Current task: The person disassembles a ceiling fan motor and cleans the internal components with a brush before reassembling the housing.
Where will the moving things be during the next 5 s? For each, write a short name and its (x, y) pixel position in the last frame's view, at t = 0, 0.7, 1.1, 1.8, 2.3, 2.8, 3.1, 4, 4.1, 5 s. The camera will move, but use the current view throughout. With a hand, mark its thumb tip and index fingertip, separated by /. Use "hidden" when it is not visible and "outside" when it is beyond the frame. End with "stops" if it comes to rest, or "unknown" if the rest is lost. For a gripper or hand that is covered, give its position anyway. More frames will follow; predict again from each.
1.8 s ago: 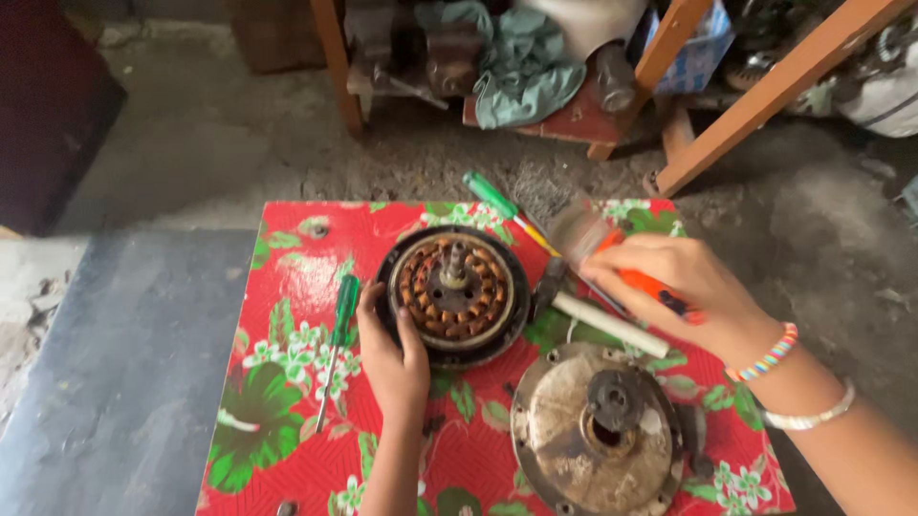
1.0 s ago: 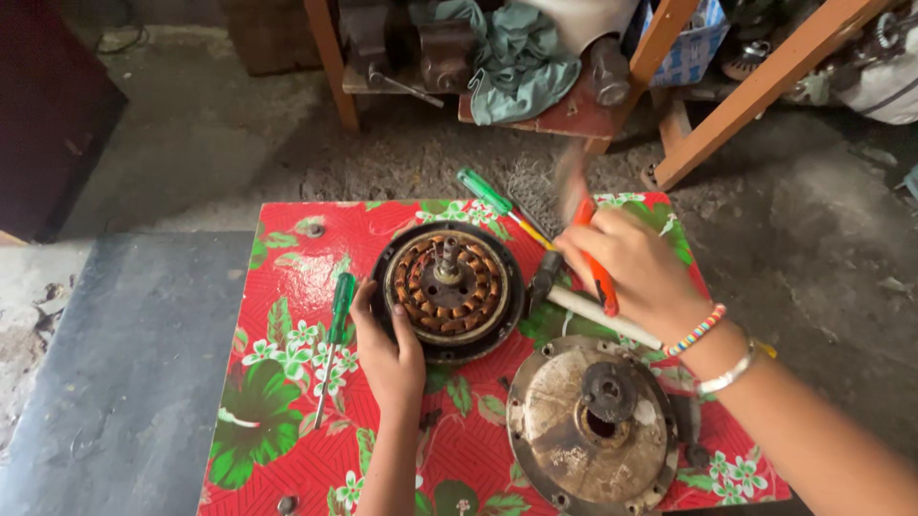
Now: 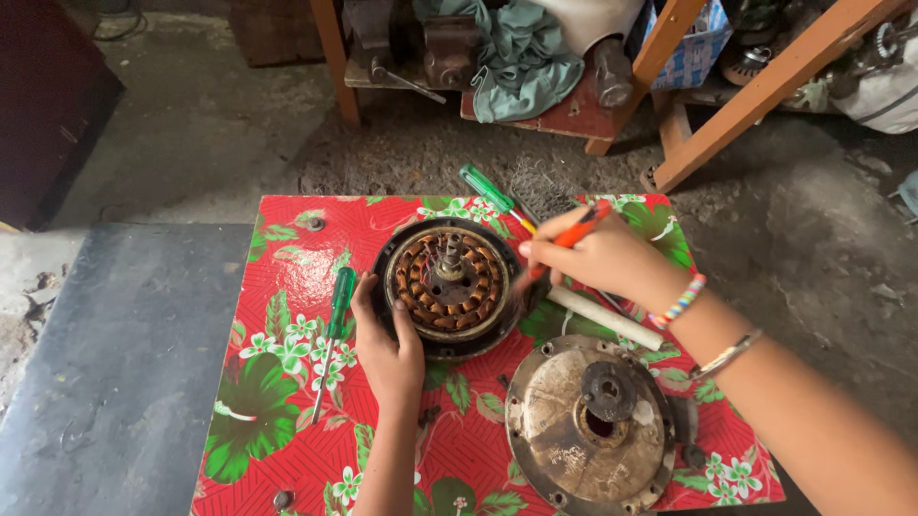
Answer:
orange-handled paintbrush: (556, 251) (571, 273) (539, 283) (587, 270) (567, 267) (556, 217) (588, 271) (578, 218) (590, 262) (534, 212)
right hand: (532, 253)/(542, 267) (538, 280)/(544, 309) (512, 297)/(521, 310) (559, 276)/(556, 287) (539, 266)/(541, 288) (535, 232)/(552, 231) (557, 269)/(560, 293) (552, 233)/(562, 227) (569, 274)/(571, 275) (517, 235)/(516, 229)

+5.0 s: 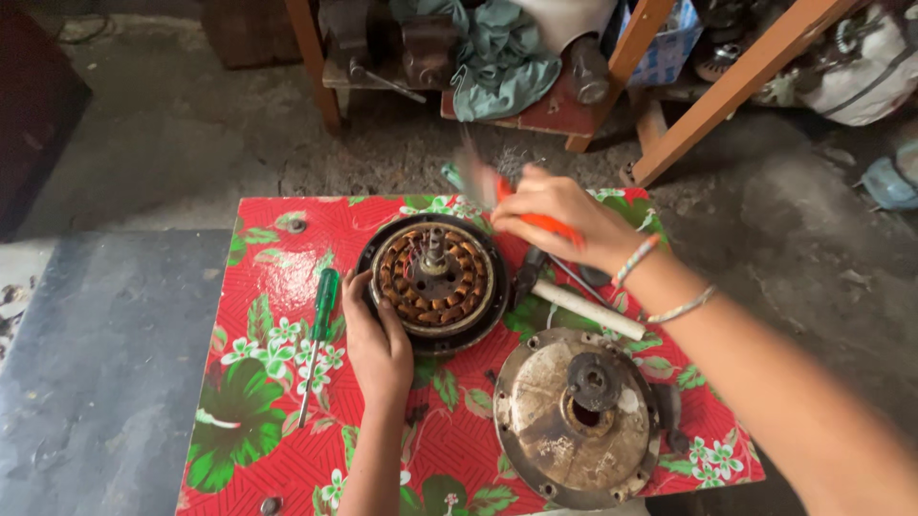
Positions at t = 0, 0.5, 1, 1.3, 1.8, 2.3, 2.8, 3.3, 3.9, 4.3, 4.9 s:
orange-handled paintbrush: (516, 205) (568, 248) (516, 198) (533, 164) (539, 218) (561, 189) (536, 209) (581, 238) (542, 155) (573, 225) (532, 180)
right hand: (501, 228)/(500, 223) (548, 261)/(543, 265) (507, 215)/(503, 214) (516, 169)/(511, 164) (512, 218)/(517, 240) (531, 192)/(534, 200) (508, 212)/(497, 206) (554, 245)/(555, 266) (525, 160)/(516, 157) (542, 199)/(548, 244) (520, 193)/(516, 192)

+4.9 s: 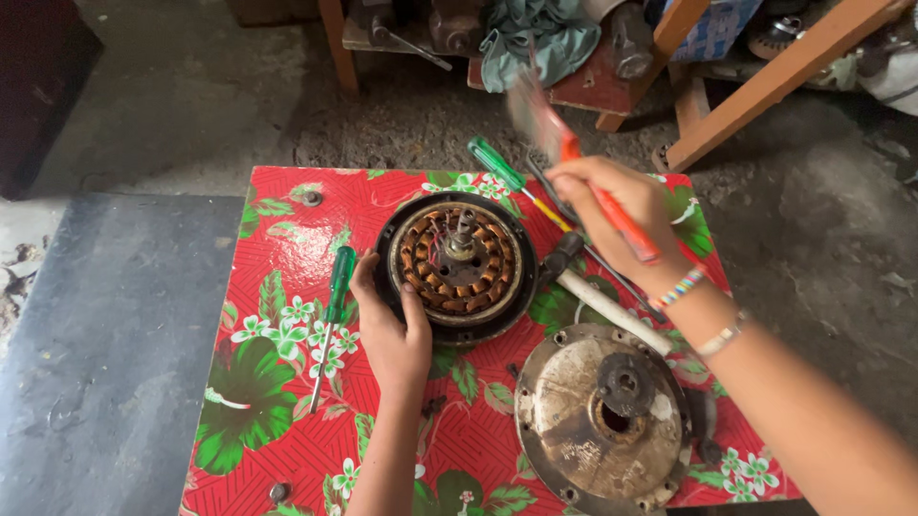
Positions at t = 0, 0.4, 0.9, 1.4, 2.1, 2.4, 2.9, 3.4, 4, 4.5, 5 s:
orange-handled paintbrush: (578, 166) (608, 221) (587, 176) (620, 229) (616, 139) (630, 240) (579, 206) (617, 242) (579, 173) (624, 226) (577, 171)
left hand: (404, 285)/(370, 252) (404, 282)/(372, 251) (401, 285)/(368, 252) (400, 284)/(367, 251) (402, 283)/(369, 251) (402, 281)/(374, 251) (399, 282)/(380, 253) stops
right hand: (564, 180)/(557, 178) (579, 202)/(583, 245) (569, 188)/(561, 178) (589, 212)/(588, 250) (612, 136)/(592, 152) (604, 219)/(596, 248) (561, 193)/(549, 199) (587, 233)/(582, 246) (563, 175)/(552, 156) (601, 197)/(590, 241) (564, 181)/(551, 174)

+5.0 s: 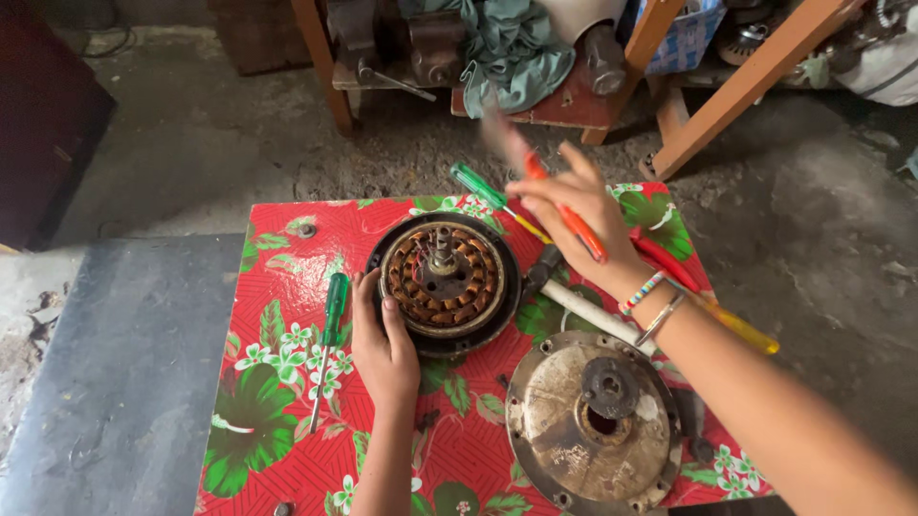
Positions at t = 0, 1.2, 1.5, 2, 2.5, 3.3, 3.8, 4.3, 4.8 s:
orange-handled paintbrush: (545, 183) (542, 192) (583, 237) (522, 205) (593, 159) (503, 175) (586, 239) (537, 193) (577, 124)
left hand: (386, 300)/(374, 273) (378, 317)/(363, 275) (380, 318)/(365, 277) (380, 318)/(375, 289) (381, 316)/(370, 281) (381, 320)/(365, 285) (383, 320)/(365, 284) (380, 317)/(357, 283) (380, 318)/(355, 284)
right hand: (533, 194)/(522, 188) (534, 206)/(525, 200) (562, 217)/(554, 241) (481, 194)/(488, 219) (606, 164)/(586, 165) (495, 186)/(485, 186) (567, 218)/(572, 264) (508, 177)/(518, 204) (596, 127)/(572, 121)

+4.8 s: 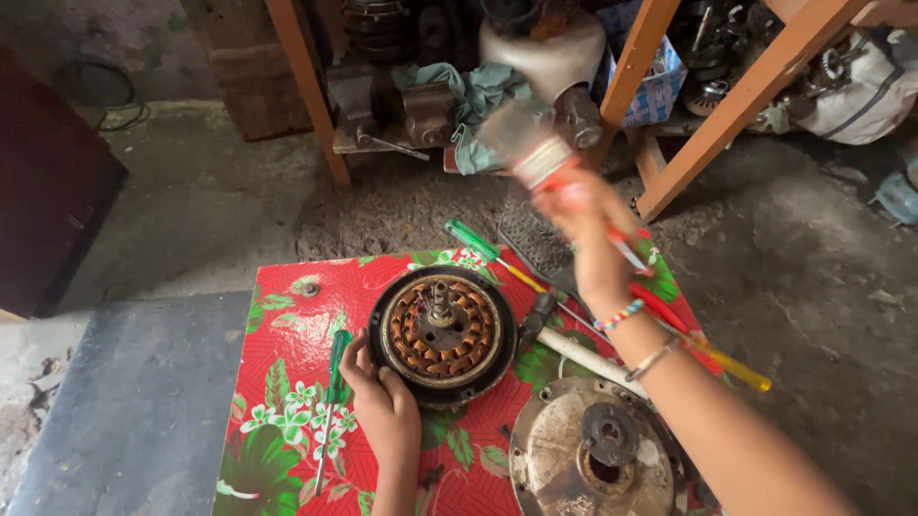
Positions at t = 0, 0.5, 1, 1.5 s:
orange-handled paintbrush: (562, 183) (568, 283) (557, 313) (523, 421)
left hand: (383, 372)/(358, 338) (381, 369)/(358, 336) (373, 379)/(353, 341) (378, 390)/(355, 342)
right hand: (580, 186)/(558, 181) (550, 274)/(549, 294) (552, 326)/(543, 306) (537, 431)/(511, 429)

